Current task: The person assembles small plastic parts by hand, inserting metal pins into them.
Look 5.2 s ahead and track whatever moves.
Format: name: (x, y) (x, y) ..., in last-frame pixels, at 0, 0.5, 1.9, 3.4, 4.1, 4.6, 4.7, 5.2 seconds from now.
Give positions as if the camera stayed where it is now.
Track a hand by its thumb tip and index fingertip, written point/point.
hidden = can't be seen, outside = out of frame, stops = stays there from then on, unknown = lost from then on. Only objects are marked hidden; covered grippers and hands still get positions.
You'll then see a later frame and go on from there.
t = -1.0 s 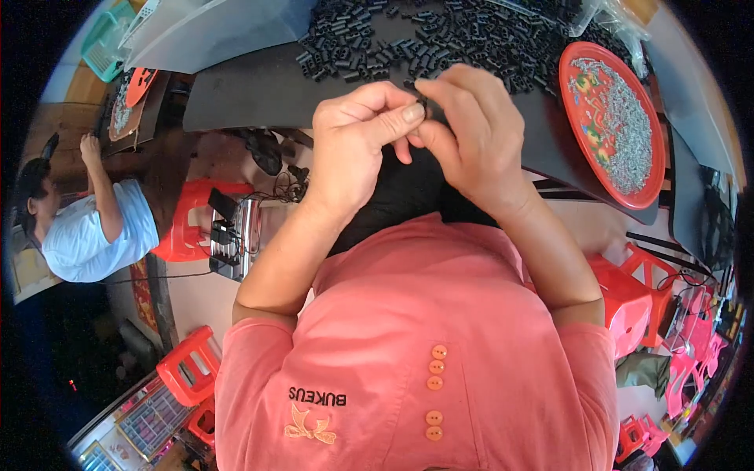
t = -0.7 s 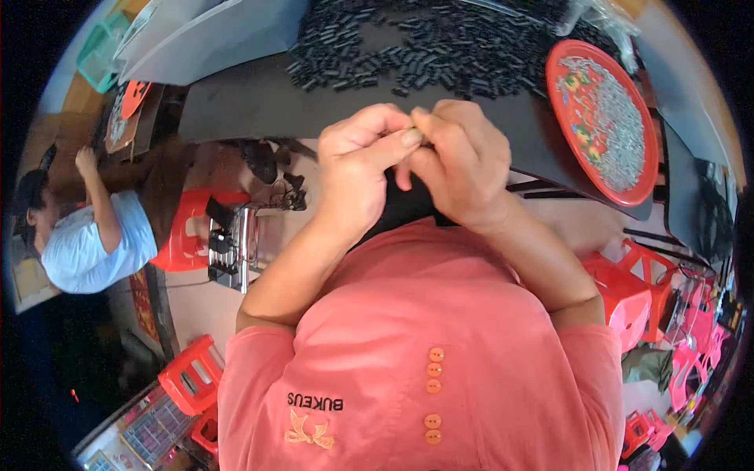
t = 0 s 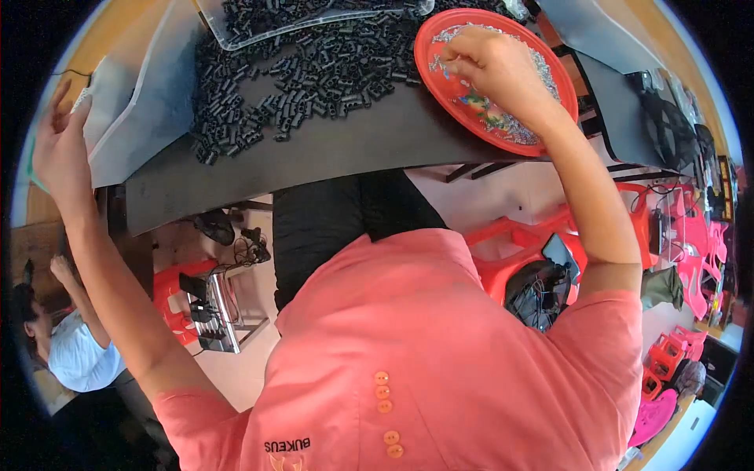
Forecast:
small black plastic part: hidden hidden (254, 124) (317, 160) (313, 166) (313, 165) (306, 166) (306, 145)
left hand: (80, 100)/(74, 92) (278, 165)/(277, 157) (257, 129)/(247, 131) (307, 167)/(317, 145) (297, 165)/(310, 147) (309, 169)/(314, 147) (305, 172)/(310, 150) (304, 151)/(308, 134)
right hand: (453, 61)/(454, 55) (450, 59)/(451, 51) (466, 52)/(464, 44) (467, 52)/(461, 43) (472, 52)/(468, 47) (477, 53)/(472, 41) (478, 49)/(476, 39) (325, 121)/(323, 116)

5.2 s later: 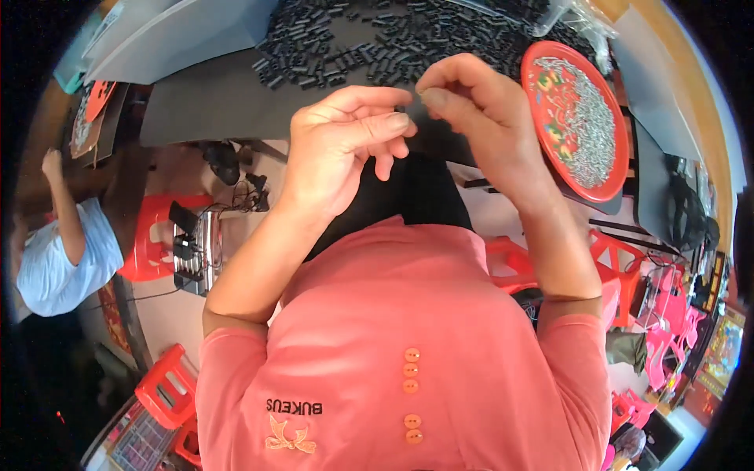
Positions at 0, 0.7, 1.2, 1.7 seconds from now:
small black plastic part: (401, 110) (382, 110) (382, 117) (381, 124)
small metal pin: (416, 95) (383, 105) hidden hidden
left hand: (400, 115)/(404, 99) (385, 119)/(382, 112) (387, 118)/(390, 113) (369, 119)/(376, 115)
right hand: (434, 94)/(432, 88) (392, 110)/(390, 100) (399, 114)/(390, 107) (394, 122)/(390, 113)

